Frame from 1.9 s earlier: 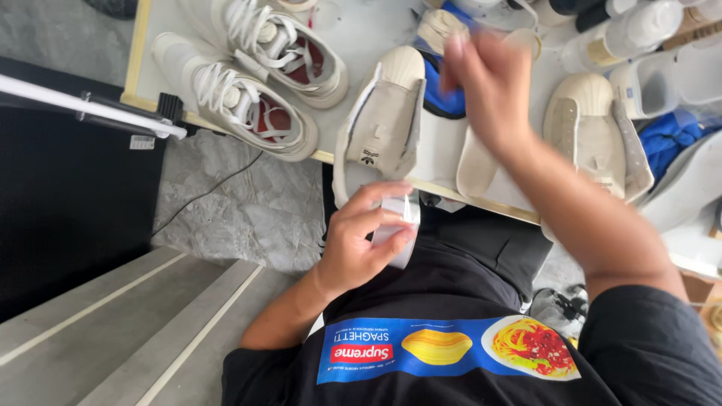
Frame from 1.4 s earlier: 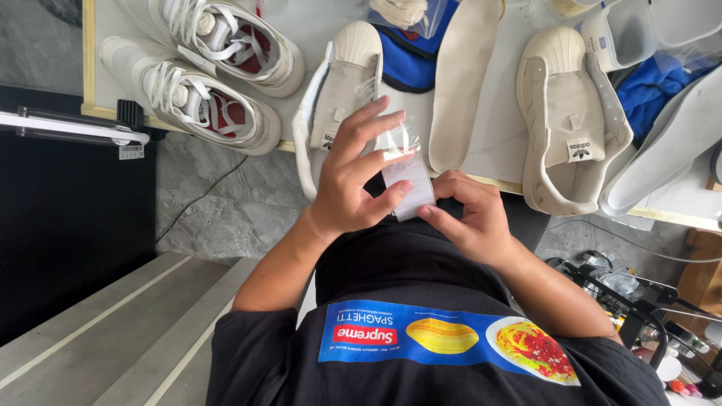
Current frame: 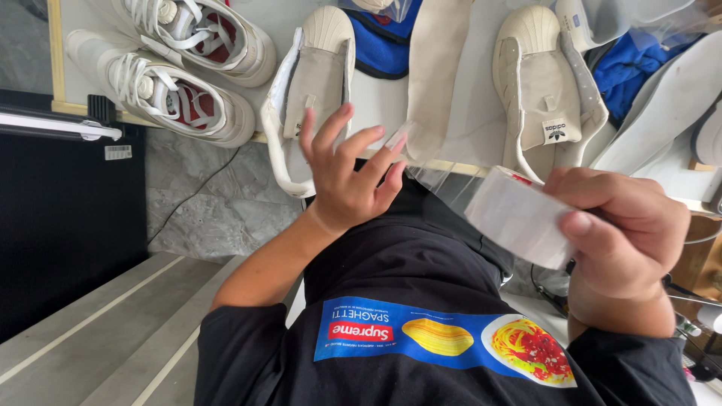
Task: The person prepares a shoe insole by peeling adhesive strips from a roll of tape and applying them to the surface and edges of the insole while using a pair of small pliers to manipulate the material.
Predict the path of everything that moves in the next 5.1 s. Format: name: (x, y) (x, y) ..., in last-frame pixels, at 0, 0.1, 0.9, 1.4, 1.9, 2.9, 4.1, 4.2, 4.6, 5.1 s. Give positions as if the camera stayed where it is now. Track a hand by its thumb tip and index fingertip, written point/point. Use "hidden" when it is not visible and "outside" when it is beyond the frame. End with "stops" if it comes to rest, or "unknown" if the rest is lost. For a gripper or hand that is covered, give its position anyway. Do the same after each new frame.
roll of clear tape: (521, 218) (509, 213) (502, 175) (469, 159) (396, 136) (365, 101) (403, 150) (394, 156) (380, 258) (402, 266)
strip of clear tape: (434, 164) (454, 182) (443, 159) (407, 148) (355, 107) hidden hidden hidden (403, 207) (423, 219)
small snips with dark red handles: hidden hidden hidden hidden hidden hidden (455, 115) (443, 140) (437, 231) (483, 238)
left hand: (400, 163)/(399, 141) (409, 160)/(407, 122) (422, 158)/(423, 150) (372, 146)/(372, 131) (338, 93)/(326, 60) (355, 101)/(351, 97) (396, 133)/(397, 125) (397, 129)/(397, 122) (434, 173)/(432, 172) (439, 184)/(439, 177)
right hand: (570, 219)/(552, 214) (557, 226)/(547, 215) (508, 181)/(513, 171) (466, 159)/(470, 146) (393, 139)/(393, 107) outside (433, 136)/(453, 123) (409, 165)/(444, 157) (393, 258)/(429, 255) (462, 257)/(472, 246)

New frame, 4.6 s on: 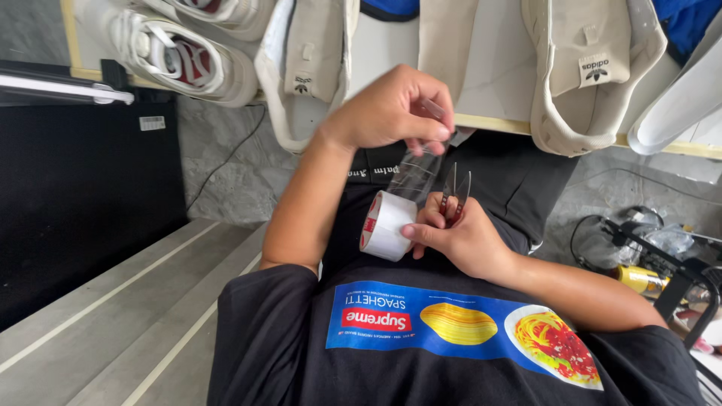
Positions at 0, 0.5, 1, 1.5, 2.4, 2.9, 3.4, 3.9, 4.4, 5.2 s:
roll of clear tape: (389, 226) (411, 234) (426, 238) (431, 240) (399, 170) (424, 186) (425, 199) (414, 208) (406, 182) (416, 74)
strip of clear tape: (415, 171) (436, 183) (445, 187) (438, 188) (421, 167) (429, 133) (418, 122) (400, 135) (435, 142) (420, 22)
small snips with dark red handles: (453, 198) (507, 207) (507, 231) (521, 194) (472, 169) (505, 151) (464, 155) (438, 171) (449, 147) (460, 70)
left hand: (449, 131)/(448, 131) (454, 142)/(456, 136) (461, 166)/(464, 157) (449, 179)/(455, 165) (449, 163)/(451, 144) (455, 120)/(463, 99) (427, 91)/(430, 73) (393, 63)/(386, 54) (458, 129)/(459, 123) (431, 10)/(427, 7)
right hand: (405, 227)/(444, 225) (481, 226)/(494, 215) (509, 249)/(489, 211) (527, 206)/(499, 205) (489, 167)/(458, 182) (452, 171)/(499, 146) (415, 175)/(463, 160) (409, 201)/(419, 185) (431, 167)/(440, 150) (448, 92)/(460, 61)

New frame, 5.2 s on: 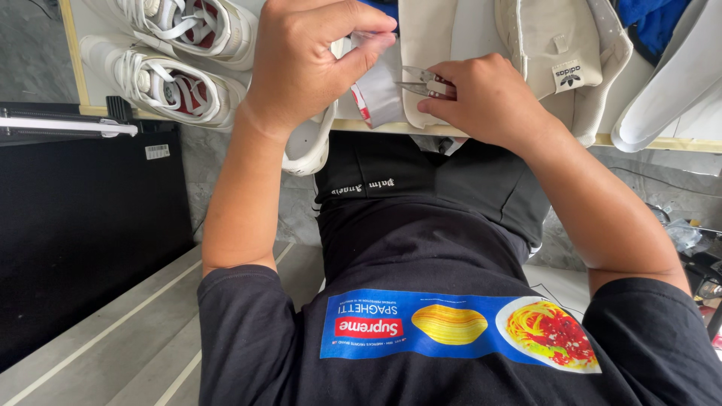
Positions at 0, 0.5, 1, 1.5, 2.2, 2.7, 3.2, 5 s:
roll of clear tape: (378, 95) (364, 78) (366, 80) (362, 82) (357, 80) (350, 68) (368, 70) outside
strip of clear tape: (376, 47) (361, 44) (362, 44) (363, 45) (364, 46) (357, 32) (358, 28) (162, 82)
small snips with dark red handles: (431, 85) (430, 79) (405, 86) (401, 85) (397, 80) (428, 67) (414, 76) hidden
left hand: (385, 36)/(380, 34) (369, 34)/(366, 29) (377, 31)/(369, 28) (378, 32)/(368, 28) (381, 36)/(372, 30) (376, 23)/(368, 16) (372, 20)/(366, 8) (136, 62)/(114, 60)
right hand: (421, 106)/(431, 75) (430, 103)/(433, 68) (399, 111)/(417, 93) (394, 99)/(410, 93) (393, 94)/(406, 88) (416, 84)/(441, 62) (376, 73)/(394, 49) outside

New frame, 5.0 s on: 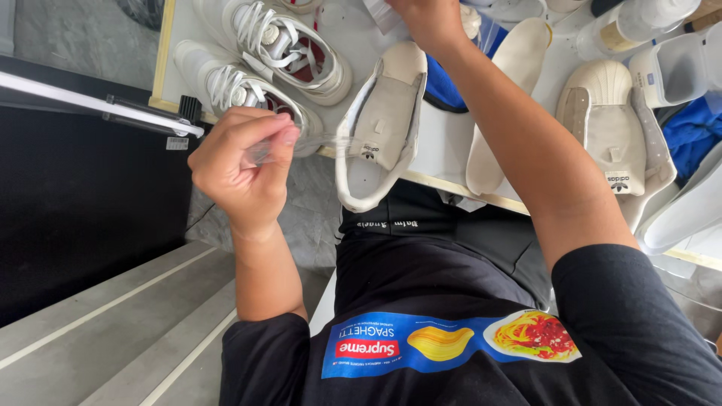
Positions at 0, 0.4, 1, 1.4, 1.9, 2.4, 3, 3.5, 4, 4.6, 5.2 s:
roll of clear tape: (381, 12) (393, 16) (406, 15) (406, 15) (406, 15) (406, 15) (406, 15) (406, 15) (406, 15) (406, 15) hidden
strip of clear tape: (310, 143) (315, 125) (341, 117) (437, 115) (499, 216) (550, 233) (555, 280) (577, 235) (603, 249) (557, 247) (551, 221)
small snips with dark red handles: hidden (441, 13) (436, 3) (481, 27) hidden hidden hidden hidden hidden hidden hidden
beige insole: (508, 101) (508, 101) (508, 101) (508, 101) (508, 101) (508, 101) (502, 119) (546, 190) (539, 195) (565, 196) (545, 180)
beige laceless Adidas shoe: (611, 141) (611, 141) (611, 141) (620, 178) (673, 179) stops
left hand: (293, 121)/(280, 119) (317, 107)/(305, 99) (353, 109)/(344, 94) (441, 112)/(439, 93) (484, 191)/(488, 174) (466, 196)/(469, 170) (479, 154)/(480, 132) (498, 240)/(507, 195) (483, 254)/(507, 206) (541, 209)/(552, 197) (529, 188)/(529, 205)
right hand: outside (414, 15)/(437, 19) (443, 16)/(442, 5) (530, 94)/(484, 79) (524, 227)/(521, 217) (613, 273)/(625, 264) (620, 301)/(626, 292) (592, 217)/(612, 206) (607, 211)/(702, 163) (574, 210)/(635, 205) (562, 232)/(573, 235)

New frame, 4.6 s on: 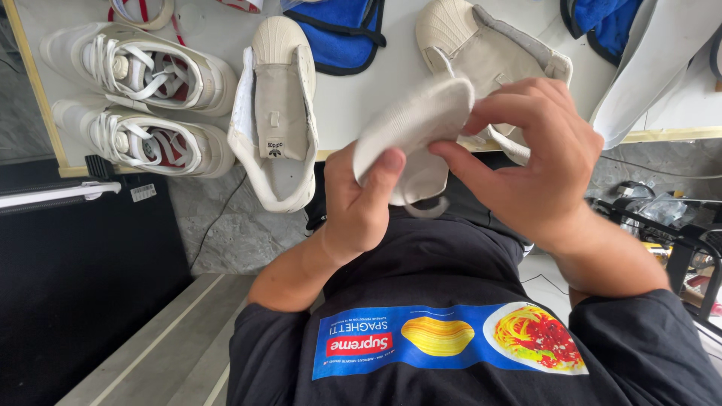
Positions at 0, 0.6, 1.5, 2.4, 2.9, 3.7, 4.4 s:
strip of clear tape: (426, 186) (418, 160) (452, 243) (422, 157) (415, 174) (455, 297) (404, 183)
beige insole: (415, 130) (395, 119) (382, 119) (431, 156) (419, 166) (400, 115) (416, 117)
left hand: (397, 152)/(417, 133) (381, 134)/(404, 148) (356, 108)/(380, 86) (399, 163)/(432, 129) (412, 178)/(416, 140) (344, 92)/(353, 138) (371, 123)/(392, 150)
right hand: (437, 140)/(479, 115) (439, 165)/(437, 168) (507, 248)/(524, 249) (429, 123)/(441, 118) (416, 150)/(429, 132) (513, 329)/(541, 322) (402, 149)/(415, 139)

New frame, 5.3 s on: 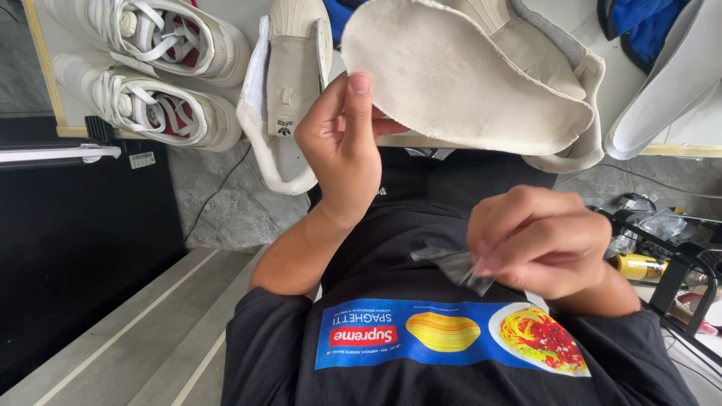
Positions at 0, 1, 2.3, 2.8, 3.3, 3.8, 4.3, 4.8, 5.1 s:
strip of clear tape: (453, 266) (486, 175) (517, 269) (471, 161) (487, 170) (452, 161) (443, 167) (484, 205) (453, 201)
beige insole: (463, 81) (382, 62) (288, 68) (394, 92) (402, 88) (448, 61) (435, 75) (401, 82) (407, 72)
left hand: (358, 82)/(386, 75) (266, 21)/(291, 51) (254, 109)/(306, 11) (368, 159)/(436, 86) (372, 115)/(398, 82) (413, 118)/(428, 106) (396, 125)/(403, 157) (363, 93)/(370, 144) (374, 87)/(384, 128)
right hand: (504, 272)/(496, 265) (527, 172)/(536, 170) (604, 315)/(614, 314) (490, 149)/(506, 139) (494, 140)/(510, 134) (443, 115)/(457, 105) (442, 135)/(452, 129) (534, 218)/(542, 208) (476, 191)/(492, 183)

